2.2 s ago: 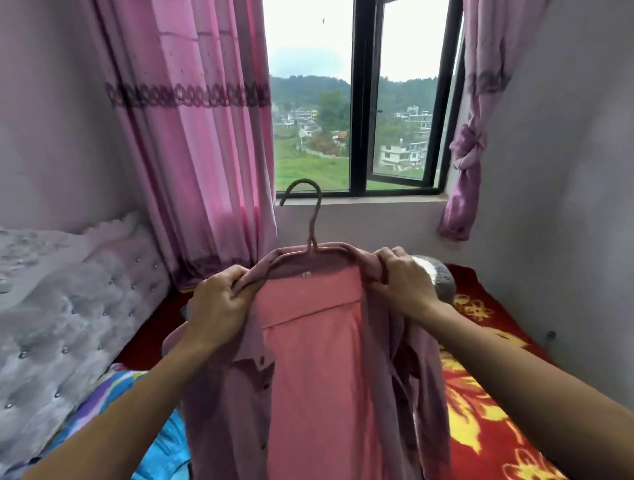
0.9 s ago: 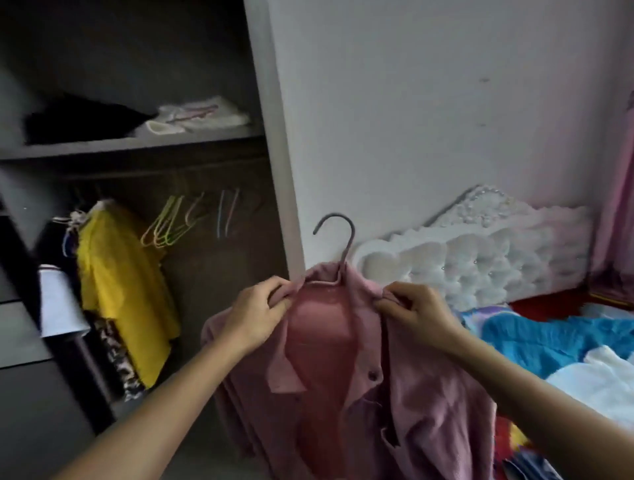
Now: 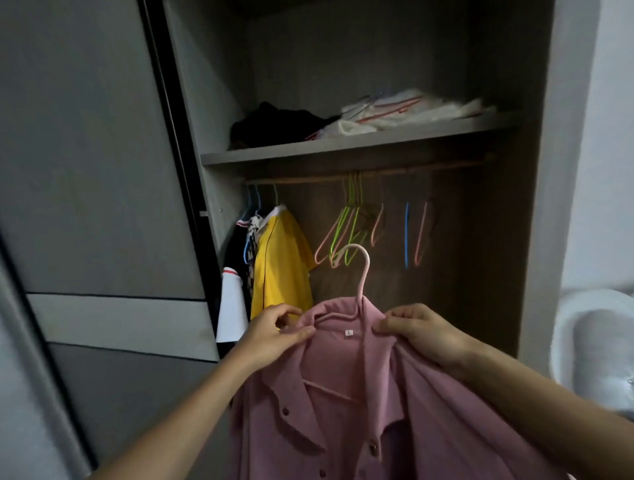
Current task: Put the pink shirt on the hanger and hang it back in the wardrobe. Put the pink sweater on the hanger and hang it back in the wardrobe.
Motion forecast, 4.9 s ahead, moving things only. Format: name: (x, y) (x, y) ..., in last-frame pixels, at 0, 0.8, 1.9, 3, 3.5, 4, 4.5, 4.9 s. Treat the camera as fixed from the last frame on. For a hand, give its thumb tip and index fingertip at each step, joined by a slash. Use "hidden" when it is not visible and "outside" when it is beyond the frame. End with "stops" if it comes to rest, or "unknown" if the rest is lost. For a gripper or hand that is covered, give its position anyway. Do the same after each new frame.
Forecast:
pink button-up shirt: (352, 401) (289, 275) (259, 278) (270, 270) hidden hidden hidden hidden
pink wire hanger: (357, 315) (299, 185) (292, 198) (292, 198) hidden hidden hidden hidden
pink wire hanger: (327, 242) (327, 242) (341, 226) (398, 266) outside hidden hidden hidden
left hand: (314, 329)/(306, 316) (257, 269)/(257, 266) (289, 252)/(288, 254) (361, 305)/(359, 304) outside outside unknown
right hand: (374, 329)/(379, 341) (287, 195)/(291, 204) (341, 210)/(346, 205) (403, 251)/(407, 249) outside unknown

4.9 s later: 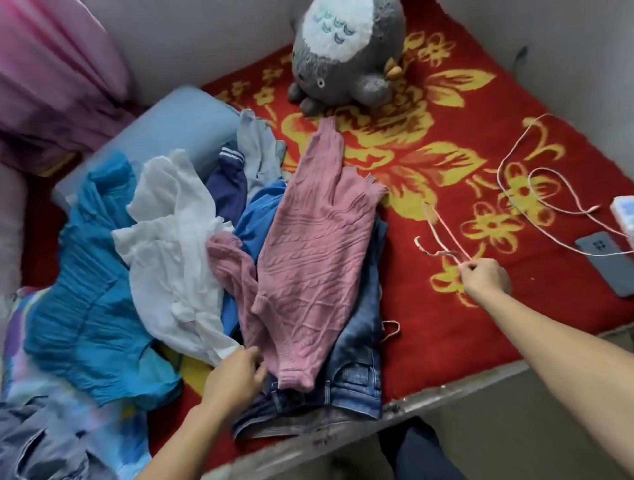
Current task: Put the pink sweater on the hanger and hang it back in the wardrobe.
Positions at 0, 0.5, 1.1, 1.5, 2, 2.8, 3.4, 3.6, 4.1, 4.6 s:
pink wire hanger: (458, 257) (444, 277) (444, 277) (444, 277) (444, 277) (444, 277) (401, 242) (366, 252) (342, 283) (313, 287)
pink cable-knit sweater: (312, 257) (312, 257) (307, 260) (299, 280) (302, 408) (314, 374) (319, 359) (324, 353) (314, 364) (308, 372)
left hand: (265, 362)/(265, 366) (247, 301)/(269, 278) (233, 329)/(234, 326) (109, 359)/(106, 375) outside (282, 313)/(272, 310) (277, 296)/(270, 305) (262, 264)/(255, 284) (277, 261)/(259, 280) (251, 262)/(244, 288)
right hand: (462, 267)/(460, 273) (311, 352)/(318, 335) (342, 336)/(340, 330) (331, 321)/(330, 329) (221, 473)/(232, 411) (376, 323)/(359, 315) (379, 228)/(382, 232) (349, 219)/(350, 233) (304, 259)/(314, 274) (333, 268)/(356, 293)

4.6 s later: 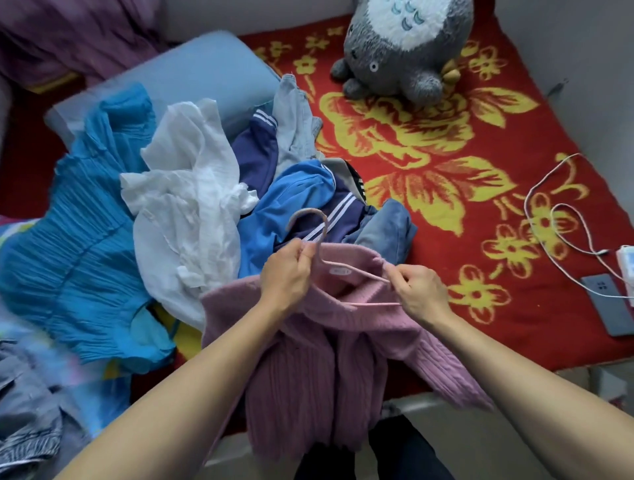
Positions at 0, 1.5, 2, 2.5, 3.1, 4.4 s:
pink wire hanger: (337, 277) (312, 281) (317, 275) (329, 269) (324, 216) hidden
pink cable-knit sweater: (322, 361) (325, 353) (324, 368) (317, 361) (327, 348) hidden
left hand: (311, 241)/(302, 267) (306, 274)/(304, 269) (313, 274)/(303, 272) (261, 286)/(278, 284) (244, 244)/(272, 229) unknown
right hand: (388, 263)/(406, 292) (411, 266)/(429, 264) (393, 288)/(411, 287) (364, 273)/(374, 277) (362, 238)/(359, 236) unknown

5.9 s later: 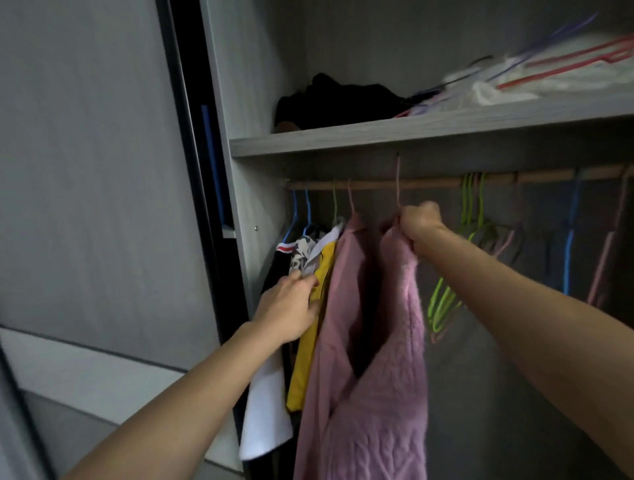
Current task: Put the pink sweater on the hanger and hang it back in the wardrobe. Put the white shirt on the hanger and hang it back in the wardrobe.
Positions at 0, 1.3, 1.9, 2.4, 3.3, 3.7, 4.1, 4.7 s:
pink button-up shirt: (337, 336) (351, 372) (364, 400) hidden hidden hidden hidden hidden
pink wire hanger: (398, 206) (388, 228) (388, 228) hidden hidden hidden hidden hidden
pink cable-knit sweater: (391, 376) (414, 397) (414, 397) hidden hidden hidden hidden hidden
green wire hanger: hidden (456, 247) outside hidden hidden hidden hidden hidden
left hand: (320, 296)/(318, 278) (393, 296)/(400, 280) outside unknown
right hand: (398, 216)/(397, 219) (484, 214)/(486, 211) outside unknown

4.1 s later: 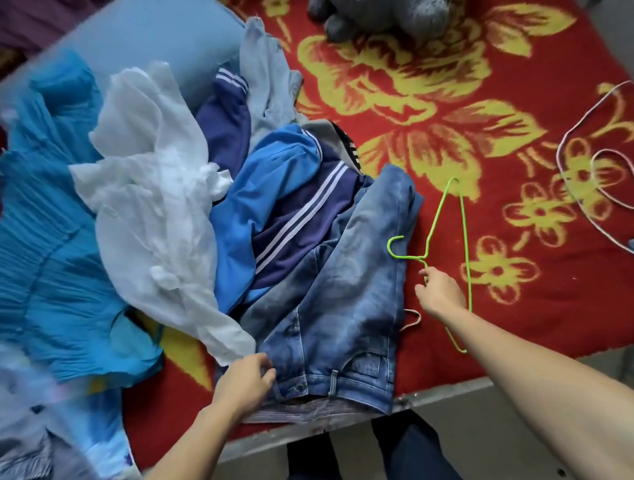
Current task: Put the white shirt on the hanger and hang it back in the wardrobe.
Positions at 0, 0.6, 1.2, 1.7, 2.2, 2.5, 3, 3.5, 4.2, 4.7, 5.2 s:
green wire hanger: (444, 262) (451, 263) (451, 263) (451, 263) (451, 263) (451, 263) (451, 263) (451, 263) (442, 247) (352, 258) (300, 319)
white shirt: (158, 208) (167, 227) (219, 243) (226, 284) (255, 320) (69, 458) outside (329, 363) (347, 356) (343, 350) (335, 377)
left hand: (274, 368)/(274, 371) (157, 358)/(158, 342) (282, 283)/(280, 241) (300, 368)/(282, 350) unknown
right hand: (420, 287)/(420, 275) (238, 333)/(238, 336) (325, 339)/(342, 338) (406, 337)/(392, 311) (445, 458)/(345, 467) unknown

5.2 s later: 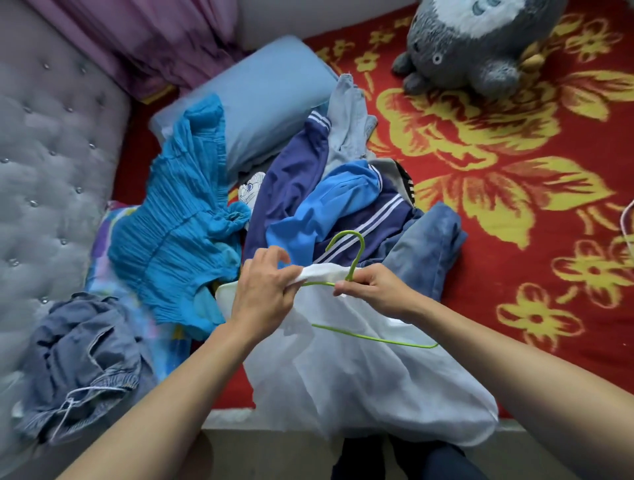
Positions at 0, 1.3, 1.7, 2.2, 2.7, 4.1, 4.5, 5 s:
green wire hanger: (337, 302) (302, 289) (295, 289) (290, 257) (317, 256) hidden hidden hidden
white shirt: (357, 366) (348, 367) (333, 368) (331, 368) (325, 390) hidden hidden hidden
left hand: (300, 277)/(295, 283) (258, 276)/(256, 286) (247, 265)/(240, 276) (245, 237)/(237, 272) (213, 236)/(235, 227) unknown
right hand: (334, 285)/(336, 297) (433, 219)/(442, 233) (430, 235)/(439, 230) (382, 279)/(427, 279) (294, 206)/(325, 210) unknown

